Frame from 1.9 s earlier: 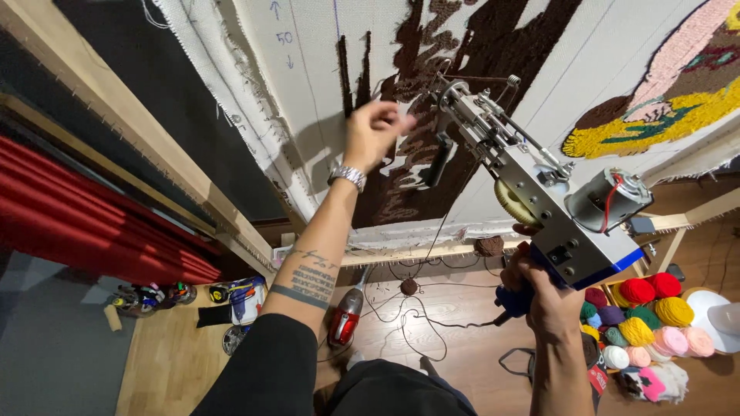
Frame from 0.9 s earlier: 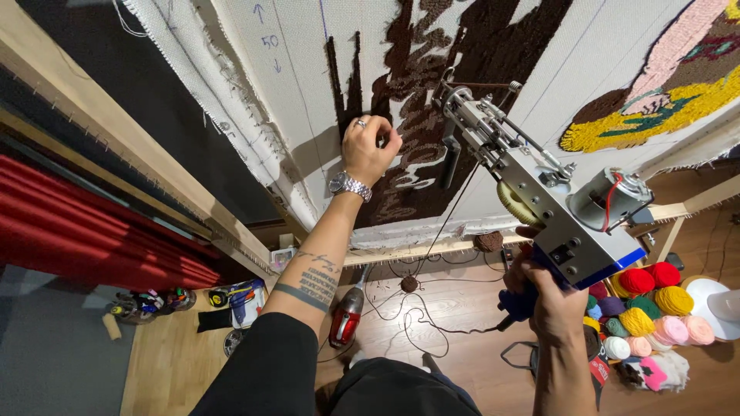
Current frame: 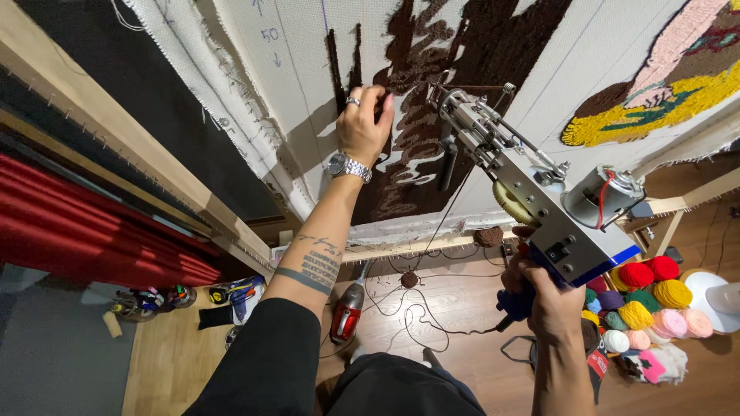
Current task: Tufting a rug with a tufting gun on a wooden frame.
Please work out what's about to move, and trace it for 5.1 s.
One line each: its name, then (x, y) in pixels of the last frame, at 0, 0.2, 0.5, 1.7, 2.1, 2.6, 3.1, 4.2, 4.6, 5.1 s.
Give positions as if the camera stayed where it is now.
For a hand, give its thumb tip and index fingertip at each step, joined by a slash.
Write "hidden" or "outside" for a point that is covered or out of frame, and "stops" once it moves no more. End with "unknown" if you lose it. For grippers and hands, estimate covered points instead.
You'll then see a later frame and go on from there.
silver and blue tufting gun: (541, 199) (541, 200) (543, 199) (535, 202) (540, 202) (545, 200) (539, 199) (533, 191) (545, 214) (464, 172)
dark brown yarn strand: (444, 216) (444, 216) (444, 216) (444, 216) (444, 216) (444, 216) (444, 216) (444, 216) (434, 231) (567, 228)
left hand: (386, 97)/(381, 98) (389, 88)/(386, 86) (384, 87)/(378, 85) (402, 128)/(392, 131) (396, 88)/(399, 89) (405, 122)/(405, 122) (452, 171)/(451, 171) (452, 174)/(454, 181) (445, 173)/(444, 167) (386, 156)/(376, 164)
right hand: (524, 265)/(520, 237) (523, 266)/(520, 235) (526, 265)/(523, 235) (521, 268)/(517, 238) (523, 269)/(516, 242) (531, 271)/(530, 251) (537, 269)/(538, 263) (546, 280)/(536, 245) (438, 245)/(435, 235) (579, 219)/(581, 224)

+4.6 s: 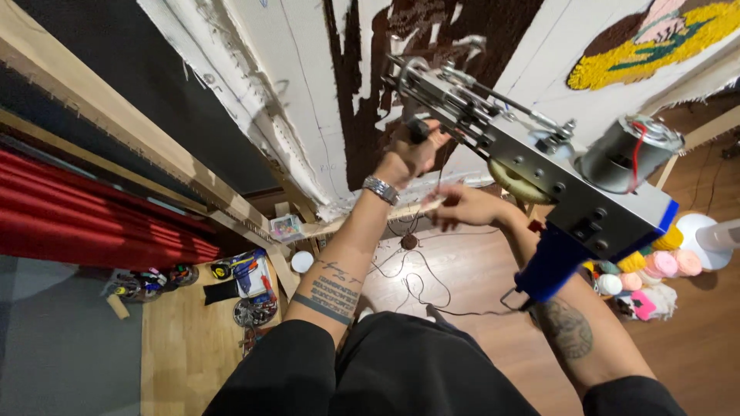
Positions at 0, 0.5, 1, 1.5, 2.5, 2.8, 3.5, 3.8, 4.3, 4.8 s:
silver and blue tufting gun: (549, 168) (463, 130) (475, 136) (486, 128) (513, 130) (516, 119) (518, 140) (519, 140) (513, 135) (491, 128)
dark brown yarn strand: (435, 194) (571, 181) (583, 171) (602, 155) (437, 185) (402, 181) stops
left hand: (443, 132)/(441, 126) (380, 119)/(370, 129) (391, 122)/(381, 131) (395, 118)/(389, 124) (410, 119)/(413, 111) (417, 120)/(421, 115) (425, 125)/(429, 126) (424, 118)/(426, 121) (411, 116)/(420, 117) (409, 102)/(415, 110)
right hand: (440, 208)/(435, 199) (581, 170)/(583, 176) unknown

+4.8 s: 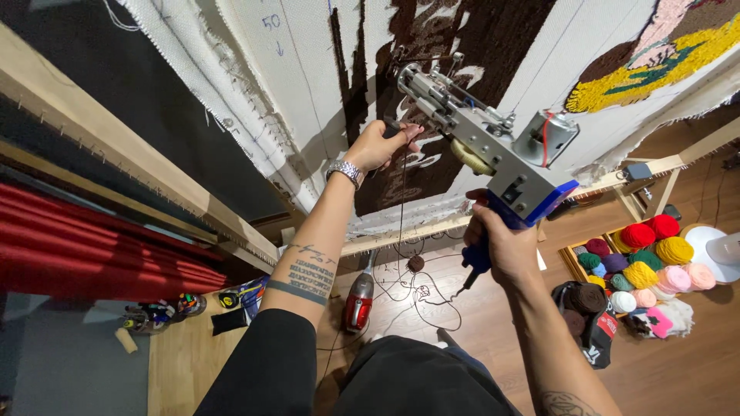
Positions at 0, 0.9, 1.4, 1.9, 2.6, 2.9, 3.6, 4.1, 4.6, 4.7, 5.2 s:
silver and blue tufting gun: (495, 150) (471, 160) (471, 157) (511, 156) (549, 161) (536, 159) (513, 152) (511, 151) (509, 149) (508, 147) (479, 160)
left hand: (415, 128)/(420, 135) (411, 119)/(410, 125) (412, 114)/(410, 133) (441, 139)/(441, 143) (466, 129)/(464, 142) (453, 134)/(456, 143) (443, 137)/(442, 149) (437, 151)/(434, 160) (445, 144)/(441, 150) (444, 141)/(441, 146) (429, 133)/(428, 136)
right hand: (475, 207)/(472, 197) (444, 206)/(441, 199) (448, 206)/(446, 198) (494, 221)/(493, 210) (530, 233)/(520, 202) (525, 232)/(511, 204) (506, 222)/(493, 198) (503, 219)/(492, 196) (499, 215)/(485, 191) (497, 214)/(484, 189) (464, 218)/(461, 201)

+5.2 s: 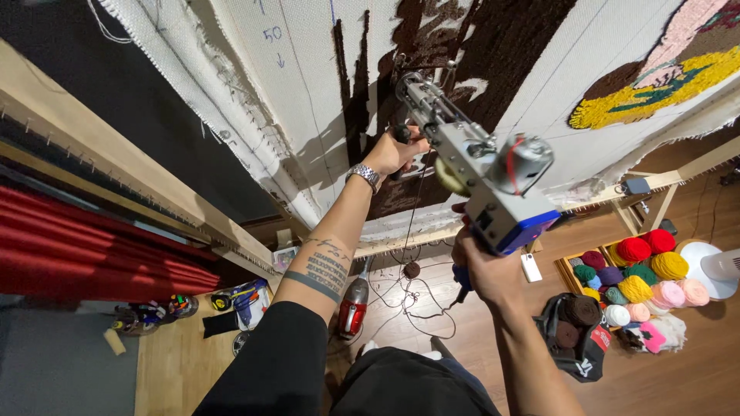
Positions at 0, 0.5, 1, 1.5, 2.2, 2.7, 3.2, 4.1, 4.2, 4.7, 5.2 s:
silver and blue tufting gun: (480, 173) (477, 179) (481, 174) (502, 168) (526, 176) (532, 189) (558, 200) (571, 187) (573, 186) (549, 183) (558, 185)
left hand: (430, 143)/(428, 146) (423, 144)/(410, 130) (431, 141)/(424, 134) (438, 146)/(435, 155) (455, 150)/(460, 143) (447, 160)/(453, 157) (394, 96)/(405, 77) (392, 98)/(399, 74) (400, 124)/(403, 103) (470, 175)/(455, 162) (479, 179)/(460, 157)
right hand: (462, 234)/(460, 216) (447, 227)/(441, 216) (450, 221)/(448, 217) (477, 230)/(472, 208) (508, 252)/(500, 225) (520, 262)/(514, 236) (547, 272)/(544, 253) (576, 257)/(564, 234) (578, 257)/(563, 232) (566, 253)/(544, 227) (569, 252)/(565, 246)

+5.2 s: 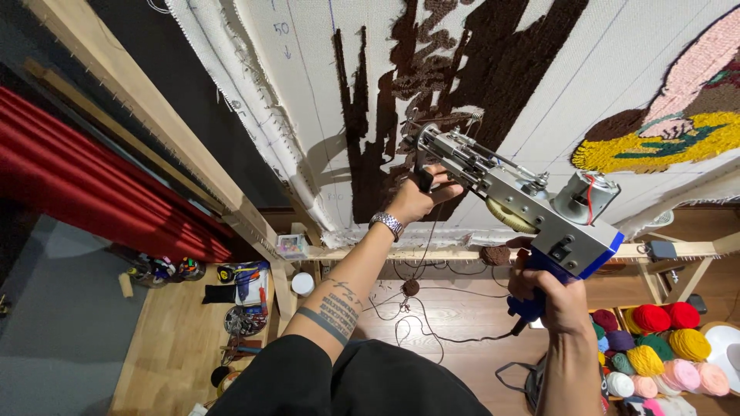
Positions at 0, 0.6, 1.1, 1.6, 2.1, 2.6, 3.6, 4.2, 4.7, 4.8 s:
silver and blue tufting gun: (530, 208) (545, 216) (546, 216) (536, 219) (510, 214) (478, 204) (473, 197) (442, 195) stops
left hand: (457, 190)/(446, 168) (465, 190)/(460, 190) (465, 197)/(463, 197) (453, 202)/(451, 204) (449, 195)/(446, 190) (429, 180)/(427, 177) (427, 178)/(423, 172) (409, 150)/(407, 155) (414, 156)/(408, 153) (410, 150)/(407, 148)
right hand: (529, 275)/(527, 269) (542, 283)/(531, 260) (545, 285)/(534, 261) (533, 285)/(523, 261) (501, 275)/(498, 257) (463, 262)/(461, 249) (454, 252)/(453, 240) (417, 231)/(423, 219) stops

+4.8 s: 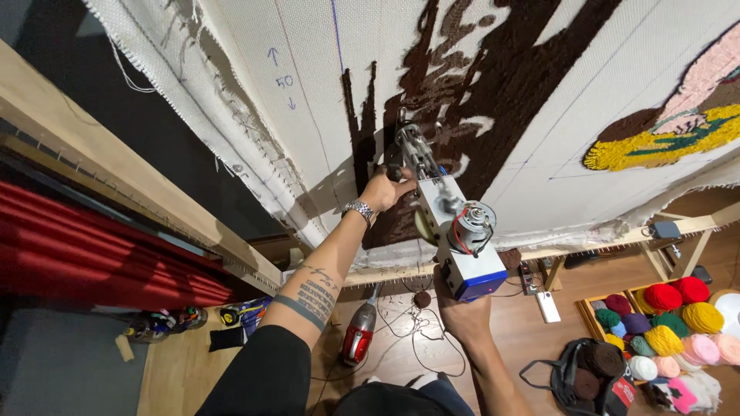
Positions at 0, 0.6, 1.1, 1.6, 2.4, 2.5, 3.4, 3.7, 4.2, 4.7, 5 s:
silver and blue tufting gun: (451, 223) (455, 218) (468, 225) (505, 240) (493, 238) (492, 238) (473, 221) (444, 217) (450, 214) stops
left hand: (413, 180)/(409, 177) (407, 167)/(407, 168) (427, 189)/(416, 183) (451, 196)/(444, 206) (438, 216)/(435, 220) (436, 216)/(435, 220) (430, 192)/(423, 194) (417, 185)/(406, 179) (419, 183)/(408, 176) (419, 179)/(402, 173) (417, 181)/(395, 195)
right hand: (435, 272)/(440, 259) (438, 267)/(443, 254) (452, 276)/(456, 270) (491, 302)/(495, 298) (486, 301)/(482, 277) (486, 301)/(482, 277) (461, 277)/(463, 263) (435, 264)/(442, 253) stops

